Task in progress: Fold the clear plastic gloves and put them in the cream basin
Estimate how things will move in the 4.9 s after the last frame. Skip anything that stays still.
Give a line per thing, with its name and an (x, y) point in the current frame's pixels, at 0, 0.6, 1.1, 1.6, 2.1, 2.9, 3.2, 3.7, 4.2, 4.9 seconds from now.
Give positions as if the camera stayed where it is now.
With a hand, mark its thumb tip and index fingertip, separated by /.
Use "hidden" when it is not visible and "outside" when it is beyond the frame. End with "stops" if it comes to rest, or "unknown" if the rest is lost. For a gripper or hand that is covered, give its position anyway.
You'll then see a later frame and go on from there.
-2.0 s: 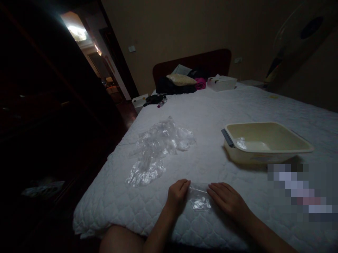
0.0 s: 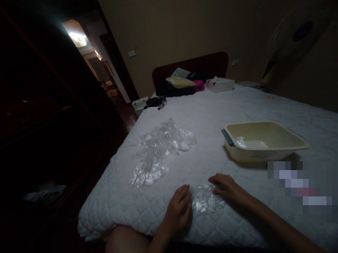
clear plastic glove: (206, 199) (208, 193) (206, 192) (206, 191) (207, 193) (208, 200) (208, 199) (206, 199) (206, 188) (201, 197)
left hand: (189, 205)/(193, 194) (192, 189)/(191, 187) (193, 189)/(190, 187) (191, 192)/(192, 187) (191, 193)/(194, 195) (198, 209)/(197, 209) (197, 209)/(199, 204) (204, 226)/(203, 203) (203, 219)/(198, 197) (190, 202)/(195, 197)
right hand: (214, 190)/(210, 182) (216, 183)/(212, 176) (220, 190)/(213, 178) (219, 189)/(217, 184) (223, 187)/(220, 187) (218, 204)/(210, 182) (210, 226)/(203, 199) (216, 224)/(206, 198) (230, 197)/(223, 182) (213, 199)/(202, 194)

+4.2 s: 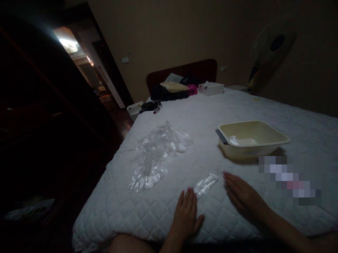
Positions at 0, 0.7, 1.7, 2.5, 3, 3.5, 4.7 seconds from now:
clear plastic glove: (204, 186) (200, 195) (200, 201) (200, 192) (200, 186) stops
left hand: (203, 216)/(197, 196) (190, 201)/(194, 195) (195, 201)/(198, 195) (199, 201)/(198, 197) (193, 191)/(197, 195) (195, 190)/(197, 192) (197, 194)/(202, 186)
right hand: (227, 192)/(220, 178) (212, 196)/(201, 192) (209, 201)/(201, 196) (205, 195)/(204, 199) (204, 190)/(203, 193) (206, 189)/(205, 186) (205, 194)/(197, 183)

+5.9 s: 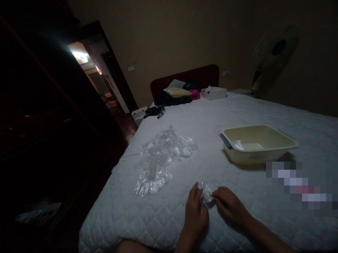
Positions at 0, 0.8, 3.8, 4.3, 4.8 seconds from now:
clear plastic glove: (206, 193) (202, 194) (237, 141) hidden hidden
left hand: (201, 206)/(202, 190) (201, 195)/(202, 196) (203, 196)/(206, 197) (176, 195)/(177, 189) (163, 191)/(166, 188)
right hand: (217, 200)/(211, 198) (203, 190)/(204, 192) (230, 133)/(233, 136) (194, 188)/(191, 182) (195, 189)/(192, 182)

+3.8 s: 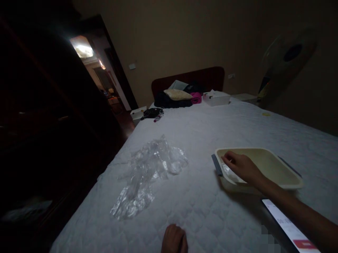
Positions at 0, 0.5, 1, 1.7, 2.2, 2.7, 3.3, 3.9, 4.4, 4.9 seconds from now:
clear plastic glove: (134, 197) (134, 197) (137, 197) (135, 200) (162, 244) (155, 244) outside outside outside outside
left hand: (182, 233)/(187, 234) (153, 227)/(156, 218) (141, 217)/(145, 212) (130, 225)/(135, 222) (150, 235)/(163, 230) (139, 237)/(152, 227) (140, 238)/(141, 239) outside/(176, 247) (160, 247)/(164, 246) (171, 248)/(171, 238)
right hand: (222, 159)/(226, 163) (175, 218)/(173, 209) (176, 220)/(175, 209) (177, 221)/(176, 211) (175, 238)/(175, 214) outside/(162, 252) (192, 225)/(189, 217) (180, 232)/(185, 236) (194, 230)/(193, 209) (195, 220)/(197, 213)

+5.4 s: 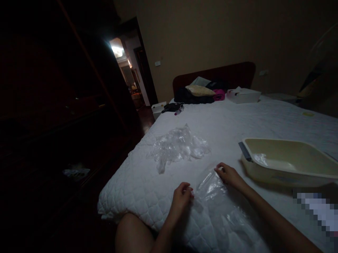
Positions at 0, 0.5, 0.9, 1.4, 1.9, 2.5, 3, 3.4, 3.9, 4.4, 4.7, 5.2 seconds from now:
clear plastic glove: (221, 205) (215, 198) (217, 198) (221, 199) (220, 195) (220, 197) (220, 196) (220, 196) (219, 195) (215, 196) (216, 196) (216, 201)
left hand: (192, 186)/(192, 185) (197, 188)/(201, 182) (199, 193)/(201, 182) (199, 195)/(198, 177) (190, 197)/(196, 192) (190, 199)/(195, 196) (192, 193)/(193, 193) (194, 191)/(196, 188) (196, 195)/(198, 196) (196, 198)/(198, 199) (200, 205)/(200, 209) (199, 205)/(200, 207)
right hand: (215, 168)/(216, 170) (211, 170)/(211, 162) (225, 196)/(222, 180) (241, 184)/(238, 178) (202, 209)/(197, 208) (203, 209)/(198, 207) (205, 192)/(204, 191) (205, 192)/(206, 185) (206, 194)/(204, 196) (216, 205)/(211, 202) (218, 217)/(210, 214) (219, 223)/(207, 218)

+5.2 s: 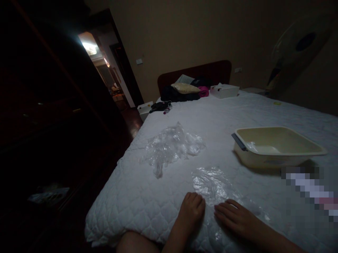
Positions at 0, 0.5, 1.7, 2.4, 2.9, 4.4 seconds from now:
left hand: (205, 204)/(205, 205) (206, 205)/(207, 205) (207, 205)/(210, 199) (209, 208)/(212, 200) (210, 209)/(213, 201) (211, 210)/(215, 201)
right hand: (226, 218)/(214, 216) (227, 198)/(218, 191) (233, 215)/(224, 216) (220, 191)/(217, 188) (222, 190)/(219, 187) (220, 193)/(216, 192)

